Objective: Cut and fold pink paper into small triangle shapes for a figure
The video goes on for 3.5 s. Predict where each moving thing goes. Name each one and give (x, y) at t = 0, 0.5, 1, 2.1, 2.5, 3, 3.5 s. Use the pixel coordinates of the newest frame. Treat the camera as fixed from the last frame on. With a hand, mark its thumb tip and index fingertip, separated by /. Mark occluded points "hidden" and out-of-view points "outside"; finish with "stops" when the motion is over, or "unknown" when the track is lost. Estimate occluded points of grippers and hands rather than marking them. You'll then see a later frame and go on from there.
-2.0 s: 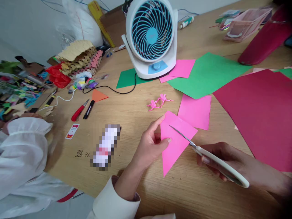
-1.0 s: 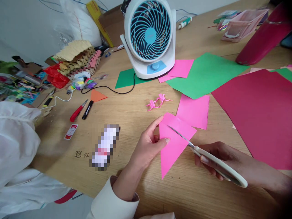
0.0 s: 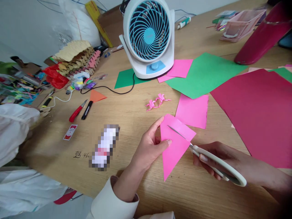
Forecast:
white-handled scissors: (205, 155) (205, 154) (205, 155) (204, 159) stops
folded pink paper triangle: (173, 148) (175, 149) (174, 148) (173, 154) stops
left hand: (174, 141)/(165, 118) (176, 143)/(166, 119) (175, 142)/(156, 114) (163, 131)/(159, 140) stops
right hand: (197, 162)/(198, 168) (196, 160)/(200, 168) (196, 160)/(197, 167) (195, 165)/(198, 173) (197, 163)/(196, 169) (195, 168)/(197, 174) (197, 170)/(196, 174)

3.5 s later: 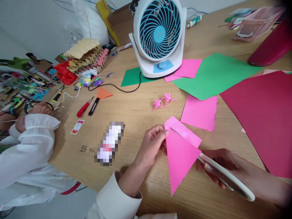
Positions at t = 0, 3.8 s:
folded pink paper triangle: (179, 156) (169, 128)
left hand: (170, 132)/(163, 140) (160, 121)/(155, 124)

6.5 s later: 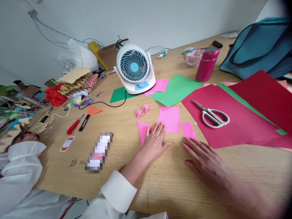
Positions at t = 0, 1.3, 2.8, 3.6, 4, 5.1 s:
rectangular pink paper sheet: (169, 119) (167, 152) (170, 126) (166, 128) (172, 137) (169, 136)
left hand: (172, 143)/(167, 126) (170, 175)/(165, 147) (163, 129)/(161, 128) (158, 133)/(162, 133) (163, 138)/(164, 136) unknown
right hand: (188, 157)/(182, 145) (179, 162)/(171, 146) (176, 126)/(175, 130) (179, 129)/(180, 128) (177, 140)/(177, 135) (178, 141)/(177, 141)

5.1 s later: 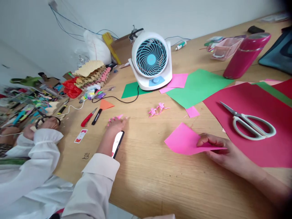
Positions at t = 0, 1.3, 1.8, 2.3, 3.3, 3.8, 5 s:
rectangular pink paper sheet: (189, 142) (212, 133) (201, 148) (187, 137) (187, 142) (192, 146) (190, 143)
right hand: (201, 149)/(199, 149) (230, 139)/(224, 134) (213, 150)/(209, 145) (205, 149)/(199, 145) (203, 152)/(207, 152) (200, 150)/(205, 155) (207, 140)/(206, 135)

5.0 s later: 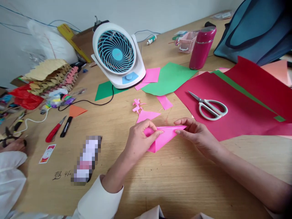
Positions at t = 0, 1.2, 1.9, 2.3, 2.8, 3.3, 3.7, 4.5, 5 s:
rectangular pink paper sheet: (163, 136) (162, 138) (161, 135) (160, 135) (160, 135) (160, 135) (159, 136) (158, 145) (159, 146)
left hand: (160, 131)/(156, 134) (160, 132)/(159, 135) (159, 131)/(158, 134) (158, 131)/(157, 135) (158, 131)/(156, 134) (157, 131)/(156, 134) (158, 131)/(156, 133) (158, 137)/(155, 141) (159, 138)/(155, 138)
right hand: (175, 131)/(176, 126) (174, 131)/(177, 132) (176, 129)/(178, 128) (178, 128)/(178, 127) (178, 126)/(179, 127) (178, 126)/(179, 128) (178, 128)/(180, 130) (179, 139)/(172, 141) (179, 140)/(175, 146)

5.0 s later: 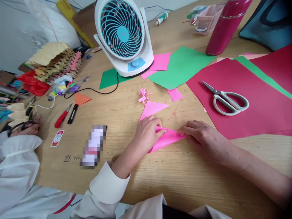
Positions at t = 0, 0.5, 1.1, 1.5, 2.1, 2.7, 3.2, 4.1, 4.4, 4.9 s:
rectangular pink paper sheet: (165, 138) (168, 138) (160, 134) (159, 133) (159, 136) (161, 137) stops
left hand: (165, 131)/(161, 130) (167, 130)/(170, 135) (177, 158)/(176, 138) (177, 158)/(177, 139) (181, 167)/(178, 138) (185, 170)/(178, 139) (181, 175)/(171, 142) (183, 192)/(170, 148) (181, 182)/(170, 147) (181, 186)/(168, 147)
right hand: (187, 133)/(183, 140) (188, 136)/(180, 144) (187, 142)/(179, 143) (187, 144)/(177, 138) (191, 149)/(179, 141) (189, 153)/(180, 141) (188, 154)/(180, 141) (188, 152)/(184, 137) (185, 155)/(176, 142) (188, 153)/(187, 134)

